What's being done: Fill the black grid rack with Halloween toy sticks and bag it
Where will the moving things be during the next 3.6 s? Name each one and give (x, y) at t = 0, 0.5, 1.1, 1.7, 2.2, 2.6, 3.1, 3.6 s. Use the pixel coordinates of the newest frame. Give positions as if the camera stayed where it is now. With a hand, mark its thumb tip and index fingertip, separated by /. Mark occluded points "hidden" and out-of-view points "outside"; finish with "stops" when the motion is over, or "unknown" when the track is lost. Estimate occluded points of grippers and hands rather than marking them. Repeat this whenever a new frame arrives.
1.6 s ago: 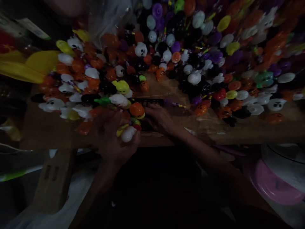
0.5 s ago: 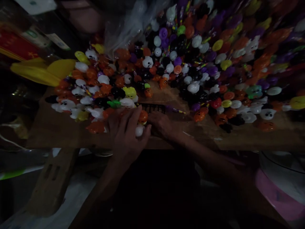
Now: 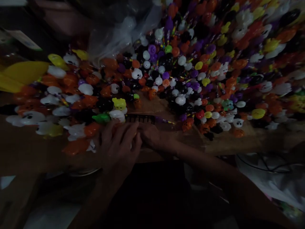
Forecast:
orange pumpkin stick with yellow collar: (131, 130) (130, 132) hidden hidden hidden hidden hidden (126, 134)
round black toy stick: hidden hidden hidden hidden hidden (156, 106) (162, 81) hidden
left hand: (137, 135)/(139, 124) (137, 134)/(136, 121) (132, 139)/(134, 129) (131, 140)/(135, 136) (131, 137)/(130, 131) (139, 134)/(136, 130) (115, 135)/(121, 128) (86, 81)/(93, 86)
right hand: (132, 138)/(130, 136) (131, 139)/(130, 135) (171, 88)/(167, 89) (194, 78)/(187, 80) (160, 127)/(158, 128) (159, 112)/(157, 108) (164, 85)/(158, 79) unknown

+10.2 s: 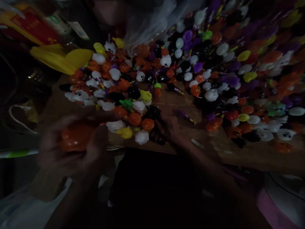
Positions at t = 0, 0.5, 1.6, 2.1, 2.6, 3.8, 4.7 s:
orange pumpkin stick: (76, 137) (111, 126) (147, 129) (142, 127) (144, 127) (94, 107) hidden
left hand: (107, 129)/(111, 107) (132, 122)/(129, 111) (147, 126)/(145, 122) (148, 126)/(143, 116) (147, 124)/(144, 120) (80, 88)/(117, 98) (148, 134)/(152, 126)
right hand: (152, 119)/(152, 121) (152, 120)/(153, 122) (150, 121)/(152, 124) (149, 120)/(150, 119) (152, 119)/(153, 123) (166, 113)/(160, 112) (167, 96)/(171, 94)

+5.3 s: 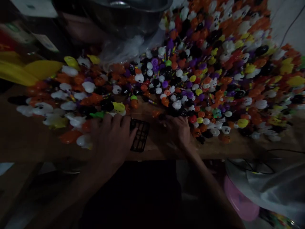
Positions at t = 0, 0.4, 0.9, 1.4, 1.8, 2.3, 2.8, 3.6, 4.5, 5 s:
purple toy stick: (158, 121) (158, 121) (158, 121) (158, 121) (158, 121) (158, 121) (158, 121) (145, 101) (130, 118) hidden
white ghost stick: hidden hidden hidden hidden hidden (80, 53) (11, 71) (114, 111) (105, 125) hidden
right hand: (168, 120)/(165, 117) (158, 111)/(157, 111) (112, 77)/(109, 81) (97, 84)/(88, 82) (97, 78)/(91, 76) (75, 61)/(70, 46) (3, 80)/(82, 81) (138, 88)/(137, 93) (107, 124)/(105, 120) (116, 125)/(113, 125)

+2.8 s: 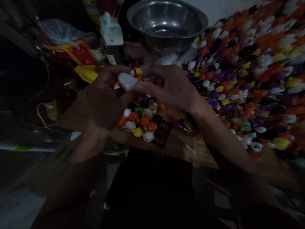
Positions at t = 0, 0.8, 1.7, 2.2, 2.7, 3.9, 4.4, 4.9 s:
purple toy stick: (179, 125) (171, 106) (155, 119) hidden hidden hidden hidden hidden
white ghost stick: (127, 81) (160, 108) (148, 117) hidden hidden hidden hidden hidden
orange pumpkin stick with white collar: hidden hidden hidden hidden hidden hidden (140, 82) (165, 98)
left hand: (139, 89)/(131, 73) (149, 110)/(152, 106) (149, 139)/(154, 131) (150, 138)/(155, 129) (152, 138)/(155, 132) (135, 101)/(139, 98) (148, 87)/(149, 78) unknown
right hand: (132, 85)/(147, 87) (180, 94)/(177, 97) (150, 116)/(148, 114) (151, 120)/(148, 120) (150, 121)/(149, 122) (146, 95)/(145, 97) (157, 89)/(155, 88) (169, 109)/(169, 112)

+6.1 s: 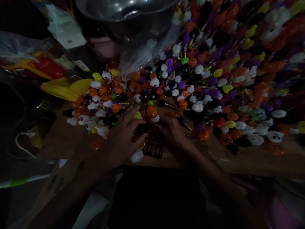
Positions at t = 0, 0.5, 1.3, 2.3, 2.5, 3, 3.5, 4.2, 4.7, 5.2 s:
orange pumpkin stick with white collar: (152, 112) (150, 116) (149, 120) (143, 118) stops
orange pumpkin stick with black collar: hidden hidden hidden (169, 115) (170, 126) (164, 136) (158, 145) (152, 148) (152, 154) (150, 158)
left hand: (145, 131)/(145, 124) (144, 132)/(146, 111) (150, 128)/(152, 119) (109, 166)/(111, 156) (130, 177)/(129, 177) (143, 160)/(143, 154) (146, 156)/(146, 153) (148, 156)/(147, 154) (146, 157)/(145, 156) (146, 159)/(146, 160)
right hand: (155, 125)/(153, 124) (148, 125)/(144, 122) (148, 127)/(142, 123) (176, 130)/(176, 128) (171, 141)/(172, 138) (163, 151)/(161, 150) (150, 155)/(149, 155) (149, 157)/(148, 157) (148, 160)/(148, 160) (147, 162)/(146, 158)

